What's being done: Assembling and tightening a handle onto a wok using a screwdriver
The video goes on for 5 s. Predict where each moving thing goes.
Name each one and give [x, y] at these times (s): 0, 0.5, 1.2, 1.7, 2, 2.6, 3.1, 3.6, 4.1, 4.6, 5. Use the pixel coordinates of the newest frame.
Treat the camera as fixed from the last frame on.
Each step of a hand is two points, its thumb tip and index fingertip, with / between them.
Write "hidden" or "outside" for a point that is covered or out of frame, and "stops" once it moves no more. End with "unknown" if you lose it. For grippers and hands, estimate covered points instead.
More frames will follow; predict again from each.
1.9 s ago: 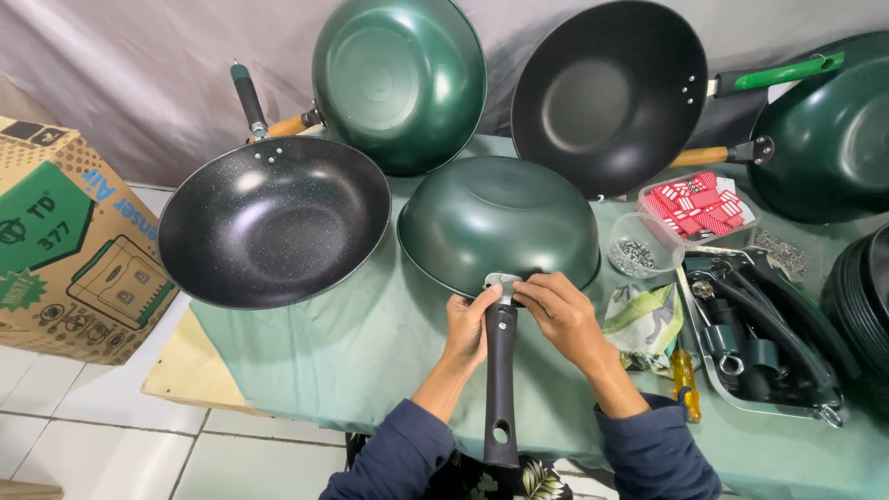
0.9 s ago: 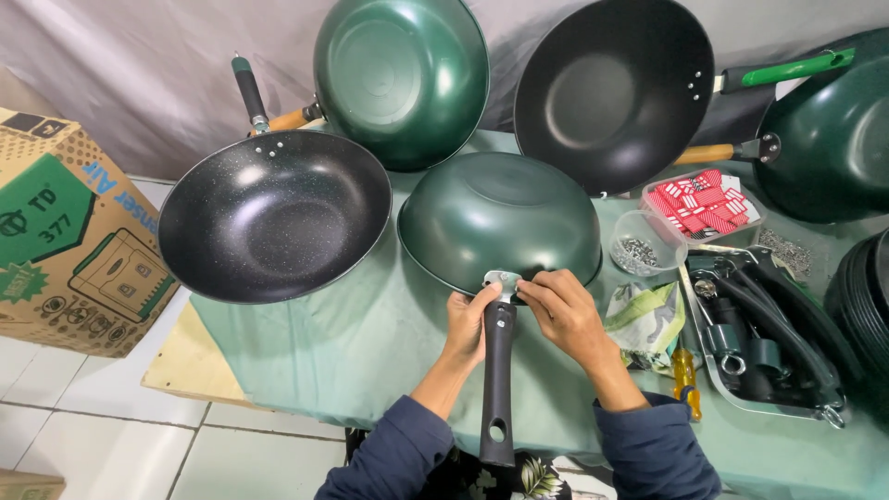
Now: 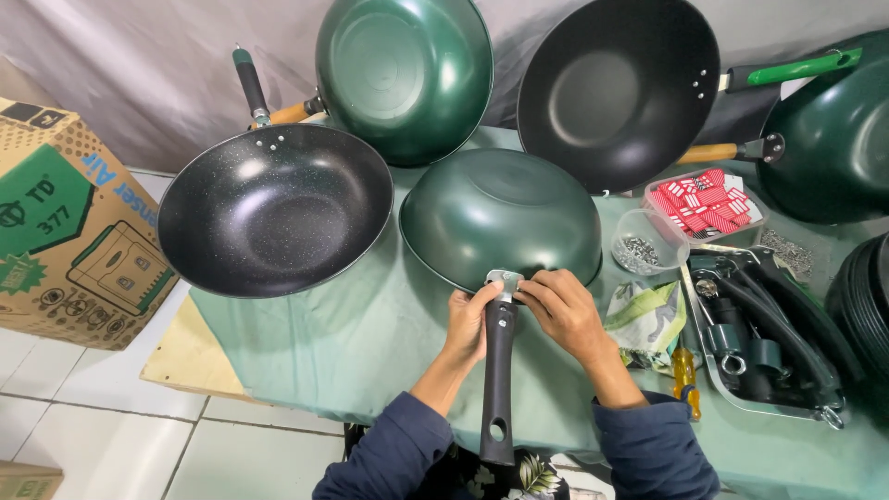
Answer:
left hand: [505, 285]/[498, 275] [499, 288]/[492, 275] [500, 288]/[492, 275] [500, 288]/[493, 274] [501, 289]/[493, 277] [501, 286]/[492, 276] [502, 288]/[492, 275] [503, 287]/[494, 276] [506, 289]/[500, 277] [512, 293]/[507, 282] [504, 294]/[501, 294]
right hand: [518, 284]/[518, 281] [518, 285]/[513, 282] [516, 286]/[521, 282] [517, 289]/[514, 284] [519, 286]/[521, 282] [534, 299]/[531, 297] [530, 297]/[520, 284] [533, 297]/[529, 290] [554, 270]/[554, 264] [634, 249]/[627, 244] [641, 246]/[647, 241]

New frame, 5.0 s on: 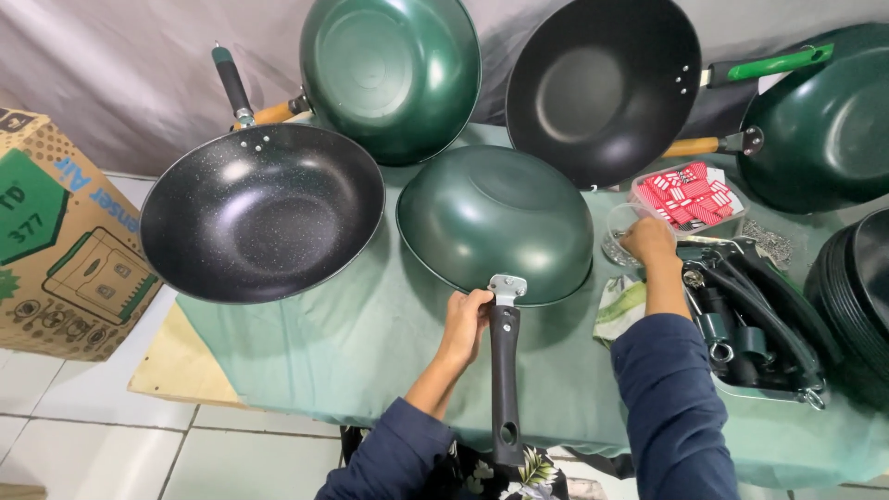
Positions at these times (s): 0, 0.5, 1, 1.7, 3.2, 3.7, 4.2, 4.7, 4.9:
left hand: [494, 292]/[491, 292] [494, 286]/[496, 280] [498, 285]/[497, 282] [490, 282]/[485, 272] [487, 284]/[483, 283] stops
right hand: [626, 240]/[631, 236] [628, 248]/[631, 244] [531, 310]/[527, 300] [509, 292]/[507, 271] [641, 234]/[635, 225] [617, 235]/[627, 231] [617, 208]/[621, 204] [493, 281]/[487, 278] [488, 285]/[487, 282]

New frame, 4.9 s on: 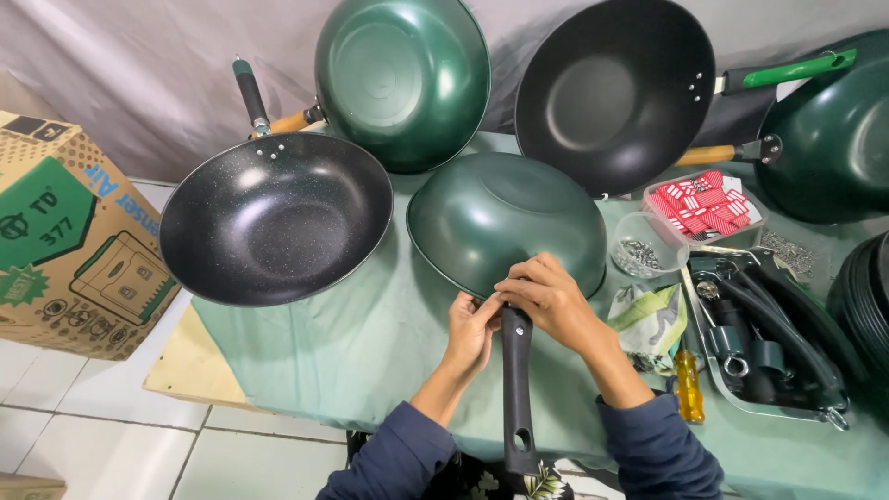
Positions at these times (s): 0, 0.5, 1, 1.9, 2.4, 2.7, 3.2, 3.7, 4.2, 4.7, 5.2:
green wok with speckled black interior and green-black handle: [506, 226] [505, 226] [506, 226] [504, 226] [504, 224] [504, 226] [504, 226] [506, 233] [507, 237] [515, 246] [533, 234]
left hand: [504, 293]/[498, 284] [503, 292]/[500, 284] [503, 293]/[500, 284] [501, 289]/[497, 285] [502, 291]/[497, 285] [502, 290]/[496, 285] [502, 289]/[497, 285] [502, 291]/[495, 286] [492, 297]/[488, 289] [483, 307]/[469, 253] [463, 269]/[450, 228]
right hand: [501, 288]/[500, 285] [509, 290]/[501, 290] [503, 290]/[507, 289] [512, 282]/[508, 285] [537, 277]/[523, 294] [540, 271]/[523, 293] [540, 267]/[517, 281] [617, 286]/[626, 291] [587, 291]/[597, 295] [597, 295]/[611, 291] [622, 274]/[650, 251]

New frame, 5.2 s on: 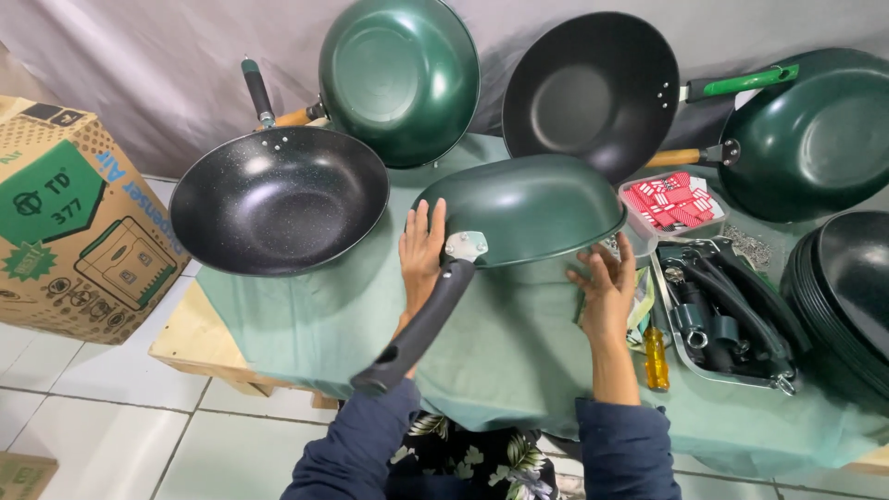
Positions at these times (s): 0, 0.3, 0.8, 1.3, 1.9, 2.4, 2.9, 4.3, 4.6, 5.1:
green wok with speckled black interior and green-black handle: [517, 212] [529, 194] [535, 222] [520, 262] [513, 257] [514, 262] [514, 262] [525, 260] [532, 247] [534, 247]
yellow-handled screwdriver: [654, 353] [654, 353] [654, 353] [654, 353] [654, 353] [651, 338] [659, 343] [531, 263] [524, 249] [510, 224]
left hand: [452, 244]/[441, 204] [419, 223]/[406, 187] [430, 257]/[436, 259] [433, 277]/[438, 277] [436, 259]/[429, 260] [502, 317]/[509, 331] [663, 352]/[654, 329] [439, 259]/[426, 234] [446, 231]/[437, 200] [432, 238]/[436, 211]
right hand: [597, 254]/[623, 234] [565, 256]/[594, 242] [620, 271]/[653, 246] [616, 290]/[628, 266] [610, 282]/[621, 262] [663, 327]/[668, 316] [654, 374]/[663, 351] [556, 289]/[555, 266] [549, 268]/[545, 249] [541, 234]/[531, 219]

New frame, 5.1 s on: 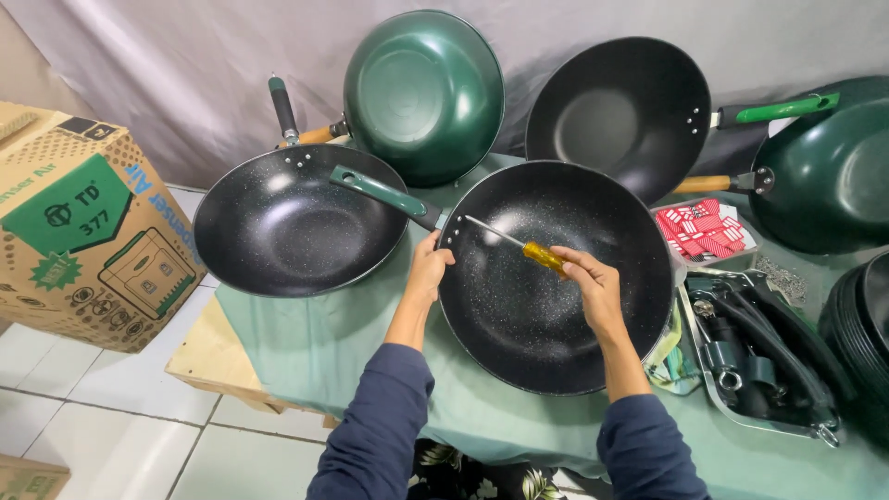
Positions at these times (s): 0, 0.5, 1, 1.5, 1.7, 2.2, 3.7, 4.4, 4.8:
right hand: [564, 263]/[554, 247] [558, 268]/[547, 251] [558, 268]/[547, 251] [567, 267]/[566, 239] [564, 273]/[580, 237] [574, 271]/[591, 235] [585, 269]/[591, 249] stops

